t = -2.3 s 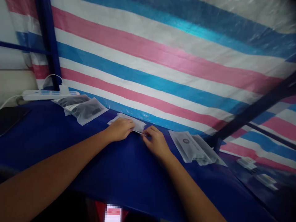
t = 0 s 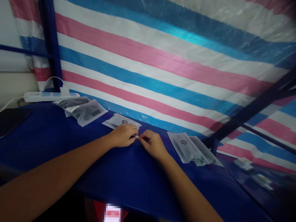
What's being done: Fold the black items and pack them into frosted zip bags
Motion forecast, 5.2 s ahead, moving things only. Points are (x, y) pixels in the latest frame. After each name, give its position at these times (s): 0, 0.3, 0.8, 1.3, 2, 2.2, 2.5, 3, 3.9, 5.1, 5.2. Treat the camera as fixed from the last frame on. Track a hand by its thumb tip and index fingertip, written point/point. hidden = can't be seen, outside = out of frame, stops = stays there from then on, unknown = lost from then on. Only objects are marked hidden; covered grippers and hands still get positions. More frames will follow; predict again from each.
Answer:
frosted zip bag with round logo, packed: (122, 123) (122, 122) (123, 123) (124, 124) (131, 126) (132, 126) (133, 127) (138, 127) (142, 129) (164, 136) (169, 139)
left hand: (136, 137)/(137, 138) (137, 137)/(137, 136) (136, 134)/(135, 135) (136, 136)/(137, 137) (132, 132)/(133, 133) (130, 132)/(133, 133) (131, 135)/(132, 136) (125, 131)/(130, 132) (124, 128)/(126, 129) (125, 129)/(129, 123) (126, 129)/(130, 124)
right hand: (141, 139)/(139, 140) (142, 138)/(141, 140) (145, 137)/(144, 138) (140, 138)/(138, 137) (147, 137)/(145, 135) (148, 137)/(147, 137) (148, 140)/(147, 140) (152, 138)/(152, 139) (153, 144)/(155, 145) (157, 141)/(156, 142) (160, 140)/(160, 142)

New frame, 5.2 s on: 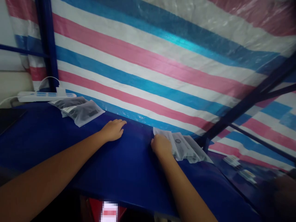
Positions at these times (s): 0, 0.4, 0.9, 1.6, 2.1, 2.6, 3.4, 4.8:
frosted zip bag with round logo, packed: (164, 139) (168, 141) stops
frosted zip bag: (87, 112) (87, 112) (87, 112) (89, 112) (99, 116) (121, 128) (124, 129) (119, 124)
left hand: (123, 129)/(127, 124) (124, 131)/(127, 125) (124, 131)/(127, 126) (98, 111)/(95, 106) (105, 116)/(97, 108) (114, 115)/(110, 114) (125, 122)/(126, 119) (133, 137)/(132, 137)
right hand: (155, 140)/(155, 141) (156, 139)/(159, 141) (152, 138)/(156, 140) (152, 139)/(154, 139) (150, 137)/(152, 138) (141, 139)/(142, 129) (138, 138)/(136, 136) (137, 137)/(135, 140)

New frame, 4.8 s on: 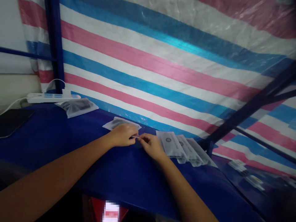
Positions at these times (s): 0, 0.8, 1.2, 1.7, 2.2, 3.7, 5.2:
frosted zip bag: (122, 126) (138, 126) (139, 126) (139, 128) (139, 129) (138, 142) (136, 135)
black fabric item: hidden hidden hidden hidden hidden (137, 142) (139, 136)
left hand: (135, 138)/(135, 138) (122, 122)/(123, 121) (128, 126)/(128, 126) (128, 127)/(128, 128) (132, 132)/(131, 133) (136, 120)/(135, 126) (126, 117)/(126, 121)
right hand: (139, 139)/(137, 141) (155, 130)/(154, 132) (154, 131)/(153, 132) (152, 131)/(153, 130) (143, 138)/(140, 129) (141, 137)/(135, 133) (144, 133)/(141, 132)

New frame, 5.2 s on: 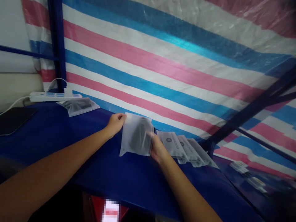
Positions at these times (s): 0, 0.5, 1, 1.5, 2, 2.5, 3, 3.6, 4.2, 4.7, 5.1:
frosted zip bag: (137, 134) (137, 138) (135, 140) (136, 140) (136, 138) (132, 129) (131, 130) (127, 127) (120, 127) stops
black fabric item: (140, 136) (140, 138) (138, 141) (138, 140) (139, 139) (157, 132) (158, 132) (158, 132) (158, 133) (155, 134) (155, 134)
left hand: (127, 116)/(127, 120) (130, 115)/(128, 118) (138, 128)/(132, 115) (140, 132)/(134, 114) (132, 118)/(129, 121) (123, 112)/(122, 115) (121, 112)/(120, 114) (116, 110)/(115, 112) (119, 113)/(114, 106) (128, 132)/(128, 128) (130, 139)/(130, 131)
right hand: (144, 133)/(141, 132) (146, 134)/(142, 132) (142, 133)/(138, 130) (139, 137)/(138, 131) (143, 134)/(140, 131) (159, 128)/(158, 128) (160, 128)/(160, 128) (163, 128)/(166, 128) (162, 128)/(165, 128) (159, 129)/(162, 129) (159, 129)/(161, 129)

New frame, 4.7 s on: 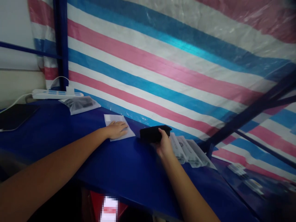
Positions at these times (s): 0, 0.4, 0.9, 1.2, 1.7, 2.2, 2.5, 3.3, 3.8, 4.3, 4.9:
frosted zip bag: (119, 126) (119, 125) (123, 122) (119, 122) (125, 124) (120, 123) stops
black fabric item: (154, 134) (154, 134) (154, 134) (153, 134) (153, 133) (137, 134) (132, 132) (134, 134) (138, 134) (145, 134) (150, 131)
left hand: (128, 131)/(128, 127) (130, 138)/(130, 130) (125, 131)/(125, 132) (124, 130)/(126, 128) (128, 129)/(130, 129) (133, 117)/(139, 127) (137, 120)/(139, 128) (141, 134)/(140, 126) (142, 142)/(140, 119) (141, 134)/(139, 123) (135, 117)/(136, 115)
right hand: (159, 129)/(161, 129) (158, 129)/(161, 129) (158, 129)/(160, 129) (157, 128)/(158, 129) (156, 127)/(161, 125) (140, 141)/(137, 127) (139, 143)/(126, 133) (143, 131)/(137, 127) (138, 134)/(136, 129) (149, 129)/(147, 126) (151, 128)/(155, 125)

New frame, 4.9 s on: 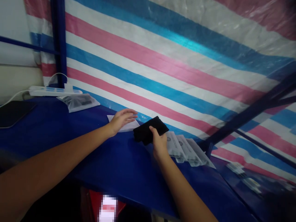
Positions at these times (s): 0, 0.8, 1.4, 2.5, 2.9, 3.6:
black fabric item: (150, 130) (145, 130) (143, 129) stops
left hand: (135, 115)/(136, 114) (140, 137)/(141, 126) (140, 139)/(141, 128) (142, 138)/(141, 121) stops
right hand: (151, 127)/(155, 124) (144, 129)/(147, 122) (138, 134)/(145, 123) (146, 130)/(143, 126) (146, 130)/(142, 126) (144, 131)/(145, 123)

